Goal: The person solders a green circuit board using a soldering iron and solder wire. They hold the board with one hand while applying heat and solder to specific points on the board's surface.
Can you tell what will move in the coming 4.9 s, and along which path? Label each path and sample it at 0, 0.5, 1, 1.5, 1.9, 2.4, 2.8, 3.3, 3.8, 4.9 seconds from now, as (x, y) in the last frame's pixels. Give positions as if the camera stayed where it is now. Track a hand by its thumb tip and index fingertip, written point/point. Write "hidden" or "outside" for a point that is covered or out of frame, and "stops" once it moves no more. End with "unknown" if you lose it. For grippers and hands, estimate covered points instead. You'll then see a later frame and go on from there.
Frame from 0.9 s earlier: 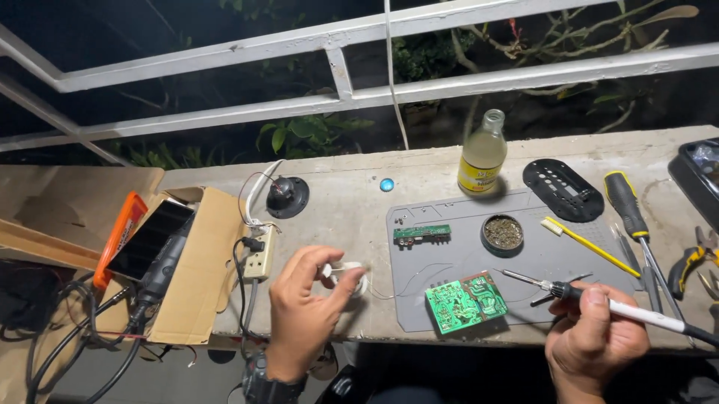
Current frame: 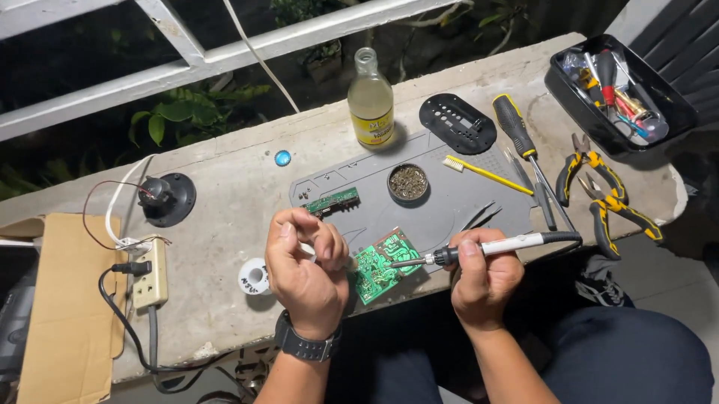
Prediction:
soldering iron with white handle: (477, 249) (472, 250) (463, 251) (464, 251) (464, 251) (463, 250) (462, 250) (454, 253) stops
left hand: (293, 229)/(311, 227) (300, 227)/(312, 219) (299, 230)/(309, 221) (305, 229)/(317, 223) (310, 235)/(326, 228) (310, 237)/(327, 230) (316, 238)/(332, 231) (312, 240)/(328, 233) (314, 240)/(332, 233) (308, 239)/(324, 232)
right hand: (469, 244)/(457, 248) (465, 239)/(457, 248) (455, 239)/(449, 246) (455, 239)/(449, 246) (455, 239)/(447, 247) (454, 239)/(448, 246) (455, 237)/(449, 246) (449, 241)/(444, 248) stops

